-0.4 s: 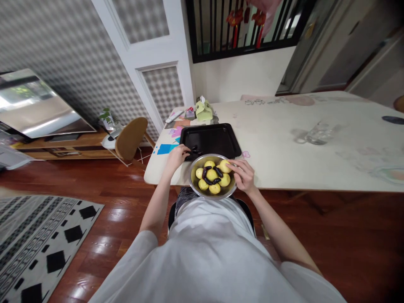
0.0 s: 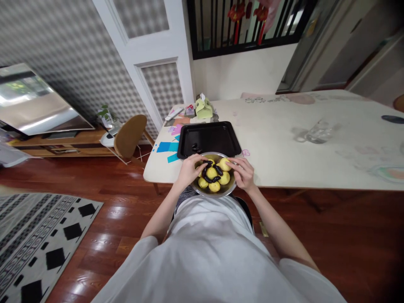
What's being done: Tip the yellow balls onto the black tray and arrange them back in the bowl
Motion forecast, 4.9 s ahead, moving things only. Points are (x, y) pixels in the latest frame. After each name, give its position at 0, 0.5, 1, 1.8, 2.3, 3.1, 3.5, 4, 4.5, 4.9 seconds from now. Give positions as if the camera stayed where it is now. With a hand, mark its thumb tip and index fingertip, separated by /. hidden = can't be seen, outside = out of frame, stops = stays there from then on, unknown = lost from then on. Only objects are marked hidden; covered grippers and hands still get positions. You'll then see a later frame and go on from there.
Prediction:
dark oblong grape: (196, 151) (196, 151) (196, 150) (196, 150) (197, 148) (206, 170) stops
dark oblong grape: (194, 146) (194, 146) (194, 146) (194, 146) (194, 146) (194, 146) (194, 146) (194, 146) (194, 144) (208, 160)
left hand: (207, 163)/(209, 162) (212, 168)/(213, 165) (198, 157)/(202, 156) (194, 151)/(197, 149) (195, 151)/(197, 149) (208, 174)/(208, 166) (207, 172)/(205, 165) (190, 148)/(194, 146) (193, 146)/(198, 144) (206, 162)/(211, 160)

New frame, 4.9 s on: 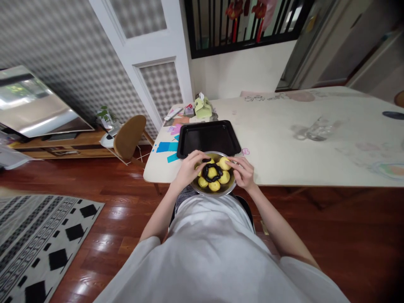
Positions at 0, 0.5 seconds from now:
left hand: (205, 162)/(210, 160) (210, 173)/(221, 176)

